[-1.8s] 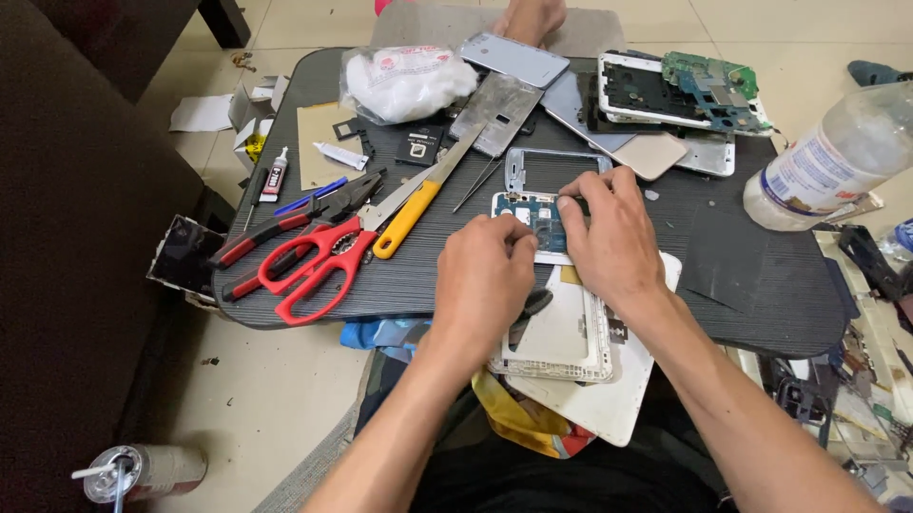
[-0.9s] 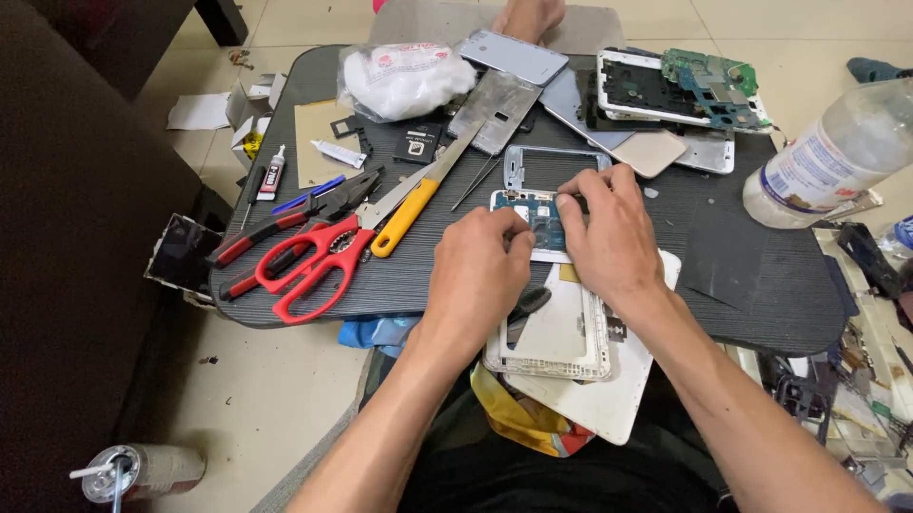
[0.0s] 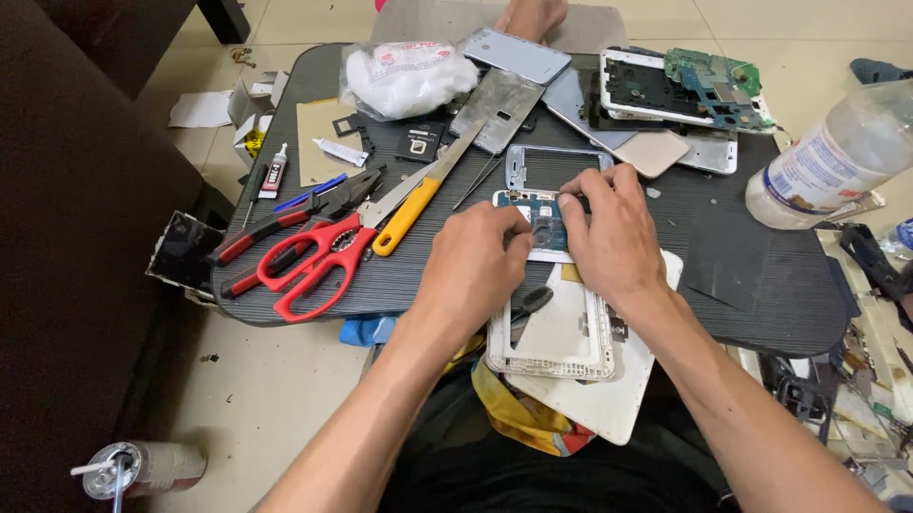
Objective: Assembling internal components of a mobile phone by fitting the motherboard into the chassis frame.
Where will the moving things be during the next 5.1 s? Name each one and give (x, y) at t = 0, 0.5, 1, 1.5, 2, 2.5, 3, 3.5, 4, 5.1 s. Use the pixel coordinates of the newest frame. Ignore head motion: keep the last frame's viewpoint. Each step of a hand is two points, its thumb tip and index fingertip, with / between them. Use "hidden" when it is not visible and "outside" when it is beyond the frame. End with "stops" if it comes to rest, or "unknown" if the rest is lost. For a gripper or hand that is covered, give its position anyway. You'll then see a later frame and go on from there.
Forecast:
metal tweezers: (526, 233) (534, 230) hidden hidden hidden hidden hidden hidden (534, 231) (447, 181)
left hand: (522, 239)/(529, 234) (524, 239)/(531, 231) (524, 241)/(530, 237) (518, 249)/(530, 249) (515, 253)/(530, 246) (527, 241)/(531, 240) (529, 246)/(530, 240) (533, 241)/(536, 235) (533, 239)/(531, 232) (430, 197)/(435, 204)
right hand: (569, 202)/(566, 197) (570, 199)/(566, 192) (568, 201)/(567, 195) (567, 200)/(566, 194) (566, 202)/(566, 196) (568, 201)/(565, 196) (569, 202)/(563, 197) (567, 201)/(562, 197) (571, 198)/(565, 196) (415, 378)/(400, 350)

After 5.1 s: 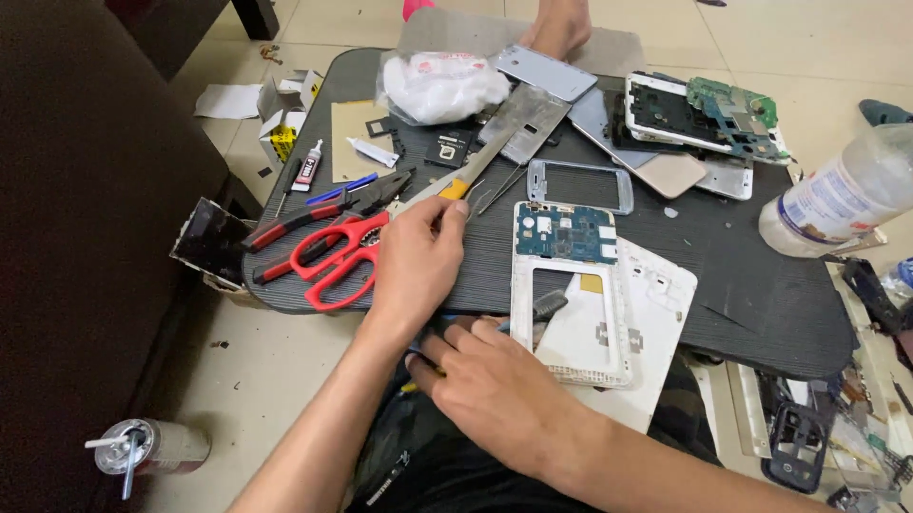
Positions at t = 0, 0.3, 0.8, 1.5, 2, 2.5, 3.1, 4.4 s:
white chassis frame with blue motherboard: (569, 285) (569, 285) (569, 285) (560, 270) (580, 269) (596, 283) (603, 278) (602, 275)
white tablet back cover: (622, 336) (622, 336) (622, 336) (605, 352) (621, 343) (632, 346) stops
slim yellow and black utility knife: (409, 386) (401, 345) (418, 271) (399, 268) (405, 200) (402, 214) stops
metal tweezers: (472, 195) (455, 202) (420, 216) (366, 239) (377, 210) (485, 213) (523, 249) (528, 253)
left hand: (456, 209)/(460, 216) (439, 203)/(454, 222) (440, 227)/(431, 276) (389, 268)/(383, 267) (395, 224)/(379, 221) (482, 228)/(469, 222) (530, 255)/(521, 246) (530, 264)/(523, 262)
right hand: (436, 383)/(421, 356) (451, 352)/(413, 326) (449, 279)/(430, 270) (509, 287)/(570, 201) (541, 296)/(604, 206) (560, 283)/(591, 201) (575, 237)/(579, 216) (529, 285)/(573, 218)

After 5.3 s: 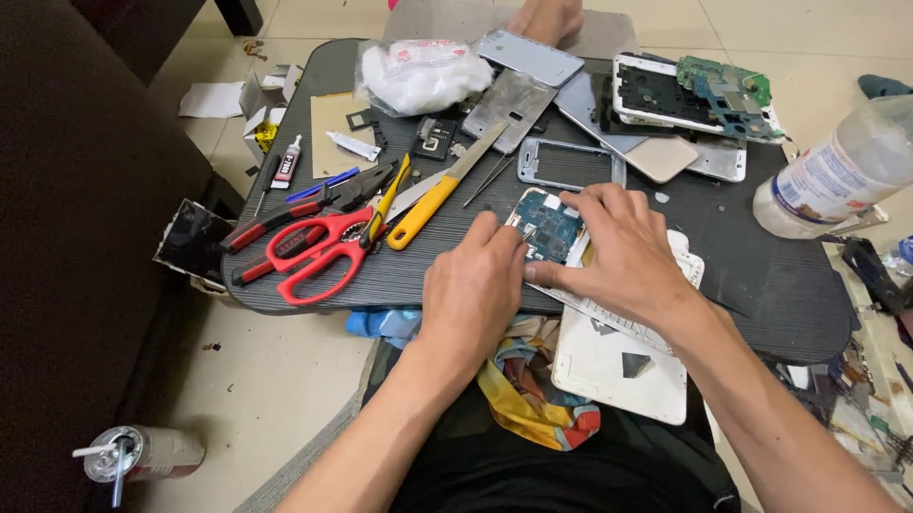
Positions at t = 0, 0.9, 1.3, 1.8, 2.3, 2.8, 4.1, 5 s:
left hand: (521, 248)/(514, 252) (511, 235)/(511, 234) (511, 222)/(516, 214) (510, 223)/(510, 218) (517, 221)/(514, 221) (518, 228)/(515, 226) (524, 230)/(519, 231) (505, 228)/(499, 226)
right hand: (518, 270)/(566, 202) (531, 271)/(567, 200) (536, 280)/(557, 198) (534, 286)/(555, 201) (534, 287)/(553, 201) (530, 286)/(553, 200) (526, 285)/(551, 200) (514, 268)/(555, 196)

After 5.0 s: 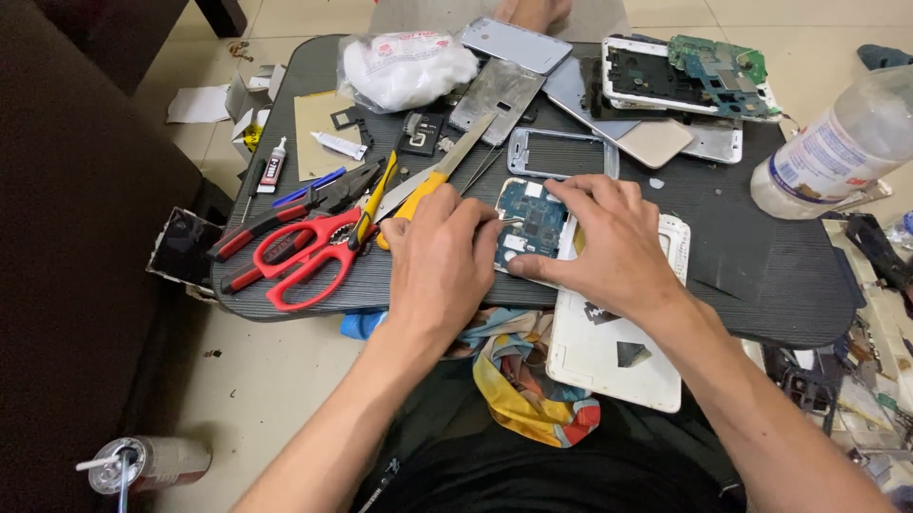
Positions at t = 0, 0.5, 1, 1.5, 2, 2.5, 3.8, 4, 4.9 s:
metal tweezers: (506, 219) (505, 229) (505, 239) (508, 243) (509, 240) (507, 244) (506, 244) (509, 237) (508, 246)
left hand: (495, 222)/(489, 220) (492, 230)/(489, 227) (498, 253)/(492, 252) (501, 252)/(494, 253) (505, 250)/(496, 254) (502, 252)/(496, 255) (500, 259)/(492, 265) (503, 251)/(495, 256) (504, 256)/(496, 265)

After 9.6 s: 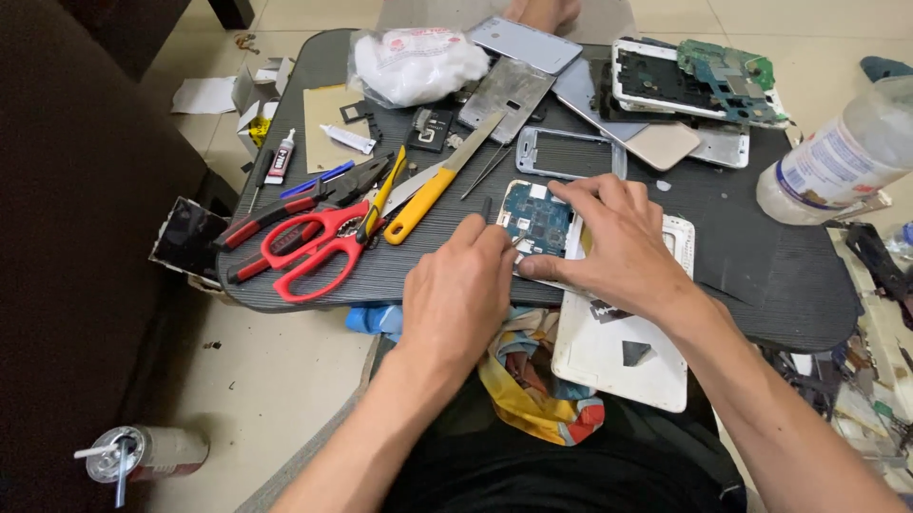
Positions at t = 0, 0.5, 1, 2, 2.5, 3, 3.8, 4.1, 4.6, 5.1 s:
white chassis frame with blue motherboard: (583, 245) (583, 243) (591, 261) (558, 277) stops
metal tweezers: (515, 247) (518, 241) (504, 222) (505, 215) (507, 220) (511, 225) (503, 218) (508, 218) stops
left hand: (506, 255)/(498, 256) (513, 253)/(507, 259) (500, 236)/(489, 225) (501, 213)/(491, 215) (504, 217)/(491, 224) (507, 226)/(497, 230) (500, 220)/(492, 223) (504, 217)/(494, 220) (506, 221)/(496, 224) (509, 214)/(497, 218)
right hand: (513, 265)/(551, 190) (512, 263)/(552, 187) (509, 239)/(580, 181) (541, 196)/(543, 182) stops

